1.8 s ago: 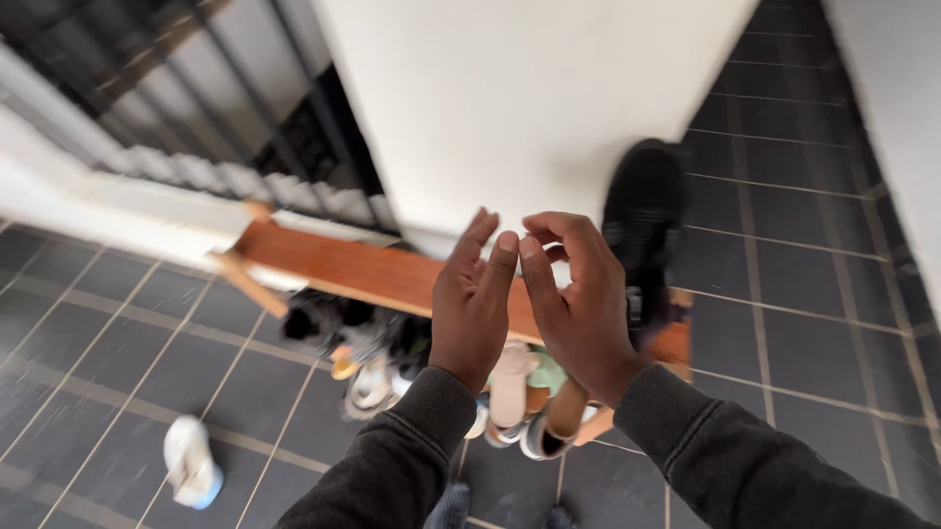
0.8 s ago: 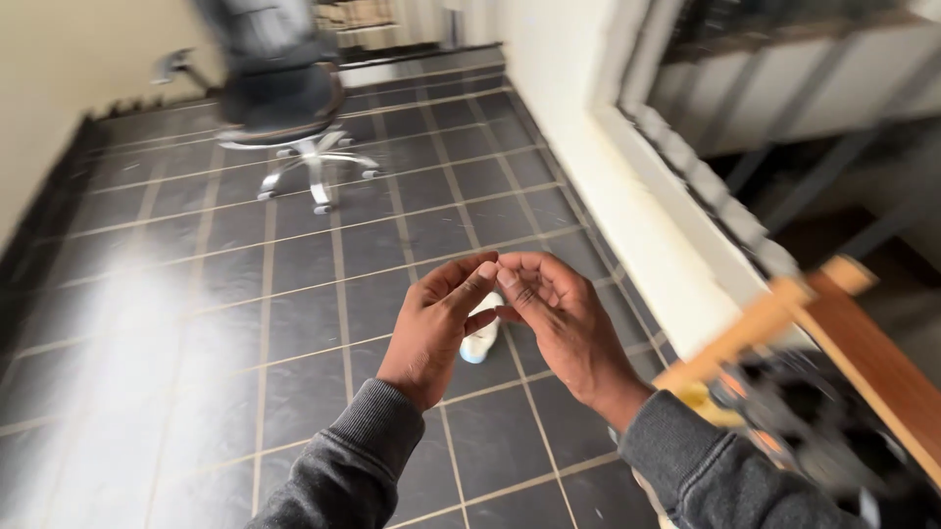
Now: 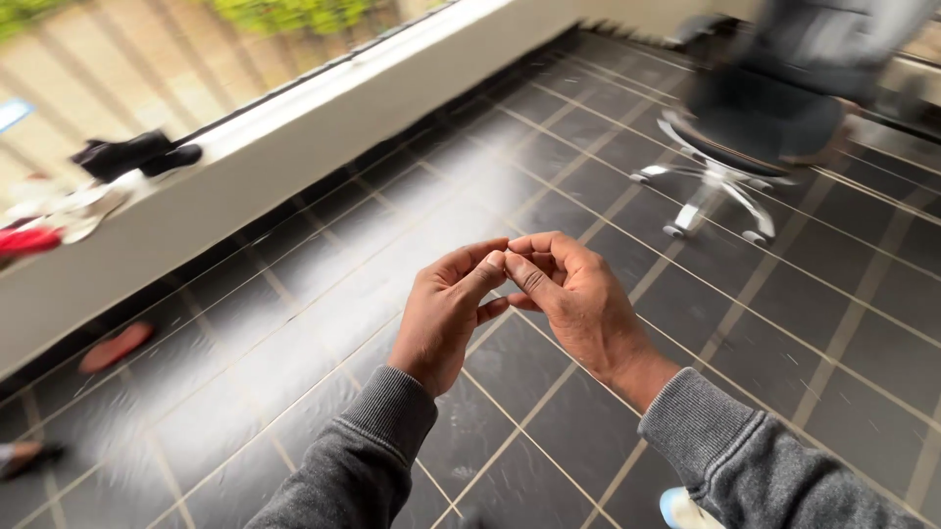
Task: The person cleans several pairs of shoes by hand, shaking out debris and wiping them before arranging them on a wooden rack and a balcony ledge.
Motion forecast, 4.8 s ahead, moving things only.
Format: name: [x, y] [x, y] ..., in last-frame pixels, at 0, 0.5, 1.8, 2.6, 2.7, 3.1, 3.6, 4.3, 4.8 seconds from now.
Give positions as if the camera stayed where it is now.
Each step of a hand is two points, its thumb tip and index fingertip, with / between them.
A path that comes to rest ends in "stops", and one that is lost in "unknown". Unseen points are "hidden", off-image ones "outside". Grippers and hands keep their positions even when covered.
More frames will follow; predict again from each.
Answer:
black high-top sneaker with purple lining: [125, 153] [125, 153] [125, 153] [118, 146] [120, 149] [142, 159] [154, 172] [183, 147] [176, 142]
left hand: [501, 254]/[513, 246] [287, 159]/[302, 157] [83, 65]/[100, 73] [99, 135]/[92, 142] [98, 140]/[92, 144] [96, 159]/[77, 163] [108, 184]/[109, 190] [119, 126]/[114, 137] [106, 122]/[118, 125]
right hand: [516, 259]/[508, 255] [292, 150]/[294, 156] [86, 64]/[92, 70] [75, 92]/[88, 96] [75, 93]/[89, 97] [81, 107]/[98, 110] [89, 115]/[108, 118] [122, 128]/[154, 108] [134, 113]/[147, 107]

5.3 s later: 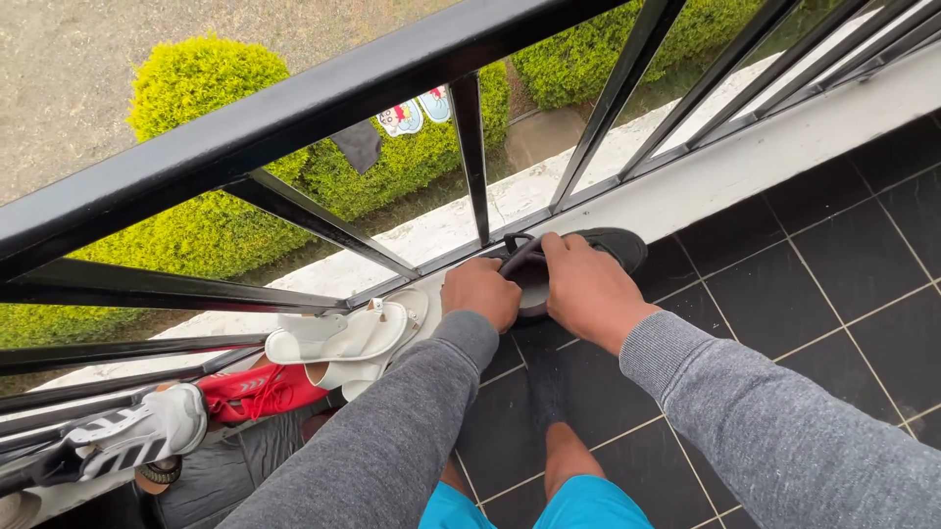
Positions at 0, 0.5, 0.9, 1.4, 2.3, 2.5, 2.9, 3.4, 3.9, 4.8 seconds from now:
black high-top sneaker with purple lining: [556, 264] [552, 258] [547, 275] [569, 261] [573, 278] [579, 277] [601, 264] [603, 264] [542, 278] [387, 382]
left hand: [504, 286]/[507, 271] [523, 278]/[518, 270] [506, 282]/[503, 274] [518, 273]/[509, 249] [538, 287]/[502, 275] [526, 282]/[498, 282] [548, 289]/[511, 284] [541, 278]/[525, 276] [500, 284]/[489, 280] [404, 401]/[399, 344]
right hand: [558, 282]/[556, 254] [569, 274]/[569, 227] [567, 300]/[549, 249] [570, 283]/[550, 255] [527, 261]/[528, 280] [510, 264]/[518, 285] [522, 269]/[526, 284] [563, 267]/[567, 246] [510, 336]/[493, 312] [426, 383]/[415, 355]

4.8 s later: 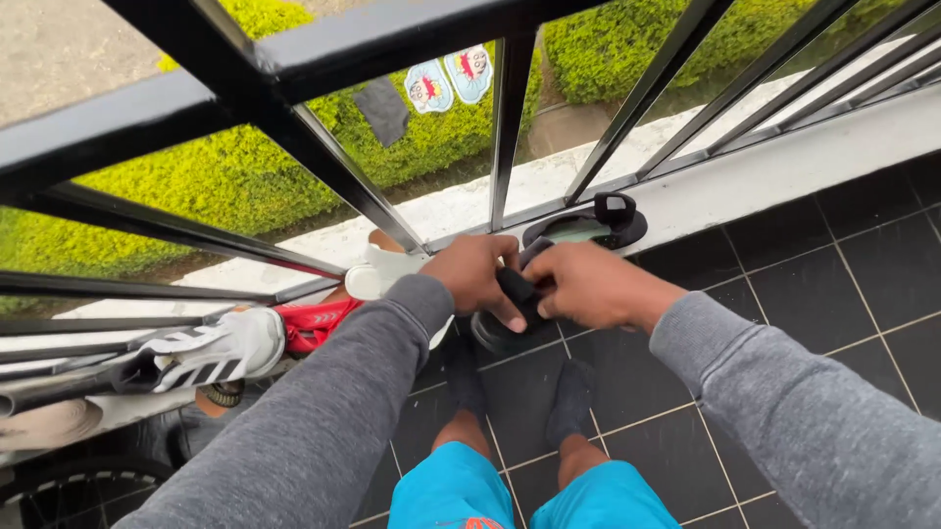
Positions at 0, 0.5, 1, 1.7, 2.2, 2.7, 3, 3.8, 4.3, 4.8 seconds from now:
black high-top sneaker with purple lining: [515, 306] [508, 312] [497, 298] [542, 292] [563, 367] outside outside outside [415, 490] [501, 412]
black knit sneaker with white sole: [585, 229] [591, 225] [598, 224] [624, 266] [608, 297] [513, 365] [432, 415] [380, 404] [460, 352] [563, 360]
left hand: [518, 331]/[509, 278] [521, 337]/[495, 296] [505, 321]/[486, 272] [565, 320]/[523, 272] [604, 368]/[557, 319] outside/[435, 474] outside outside/[336, 494] [427, 527]/[392, 424] [508, 412]/[519, 352]
right hand: [545, 315]/[529, 289] [541, 249]/[537, 248] [532, 245]/[537, 258] [625, 285]/[607, 228] [608, 404]/[588, 332] outside/[446, 469] outside outside/[305, 528] [456, 490]/[389, 412] [545, 434]/[512, 391]

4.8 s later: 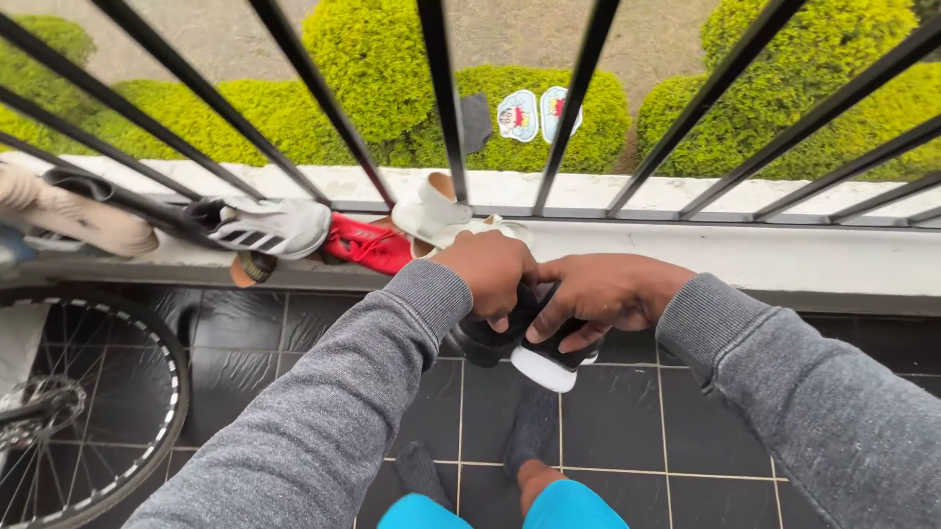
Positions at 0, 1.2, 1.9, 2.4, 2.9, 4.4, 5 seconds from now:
black high-top sneaker with purple lining: [493, 326] [733, 398] outside outside outside hidden hidden
black knit sneaker with white sole: [559, 335] [799, 465] outside outside outside hidden hidden
left hand: [499, 325]/[526, 285] [668, 420]/[718, 379] outside outside outside unknown
right hand: [525, 336]/[509, 307] [694, 443]/[735, 415] outside outside outside unknown

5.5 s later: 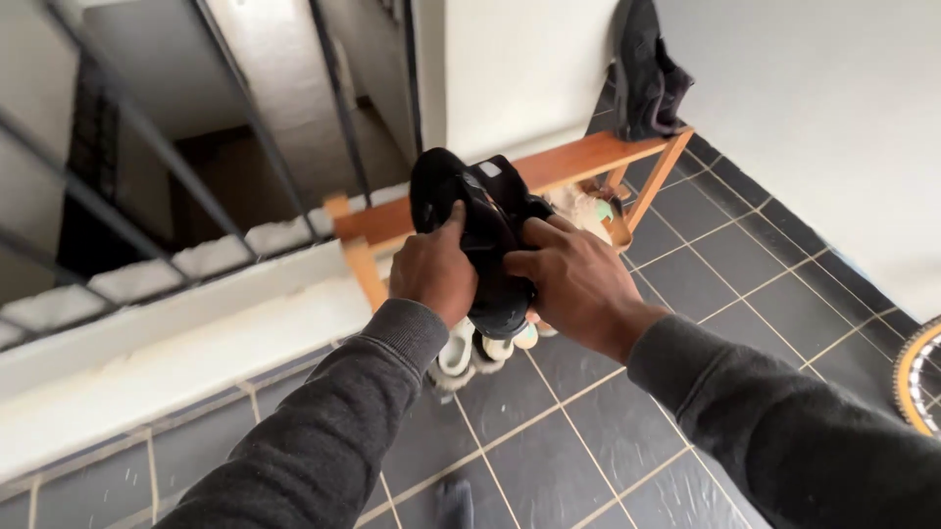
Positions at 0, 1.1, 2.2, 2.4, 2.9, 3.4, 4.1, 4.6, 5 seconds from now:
black high-top sneaker with purple lining: [470, 238] [523, 139] [538, 141] [558, 103] [568, 72] [565, 69] [579, 75] stops
black knit sneaker with white sole: [515, 200] [569, 112] [590, 113] [625, 74] [653, 14] [660, 1] outside outside outside
left hand: [451, 252]/[460, 199] [515, 167]/[516, 120] [538, 181]/[496, 150] [564, 148]/[516, 116] [578, 124]/[532, 83] [580, 116]/[532, 82] [589, 123]/[549, 83] [585, 130]/[545, 91] [610, 141]/[547, 98]
right hand: [522, 291]/[504, 276] [580, 171]/[590, 148] [591, 164]/[586, 156] [619, 136]/[620, 127] [649, 81]/[649, 80] [670, 68]/[667, 66] [731, 42]/[731, 34] [739, 47]/[733, 42] [730, 43]/[727, 35]

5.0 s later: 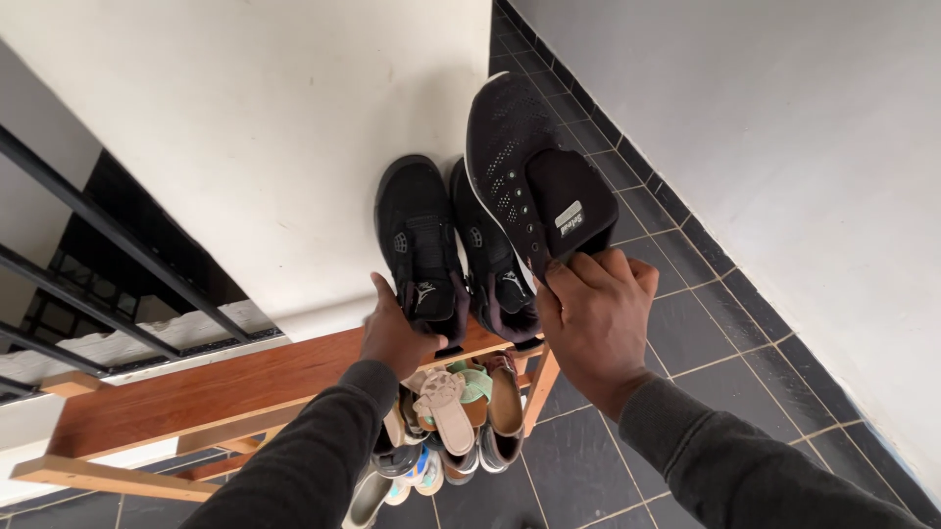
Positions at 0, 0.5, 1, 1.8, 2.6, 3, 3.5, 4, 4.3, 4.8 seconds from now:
black knit sneaker with white sole: [532, 179] [413, 142] [314, 222] [349, 356] [284, 362] [212, 385] [197, 389] [168, 342] [147, 359] [147, 359]
left hand: [444, 339]/[368, 271] [389, 302]/[332, 250] [297, 340]/[252, 285] [302, 388]/[317, 359] [227, 402]/[244, 387] [125, 414]/[129, 406] [117, 419]/[91, 398] [91, 372]/[49, 329] [67, 400]/[90, 377] outside
right hand: [544, 285]/[543, 269] [414, 276]/[410, 263] [297, 344]/[300, 339] [345, 363]/[376, 341] [280, 401]/[291, 399] [191, 451]/[192, 420] [125, 418]/[154, 425] [164, 390]/[186, 389] [92, 398]/[107, 393] outside

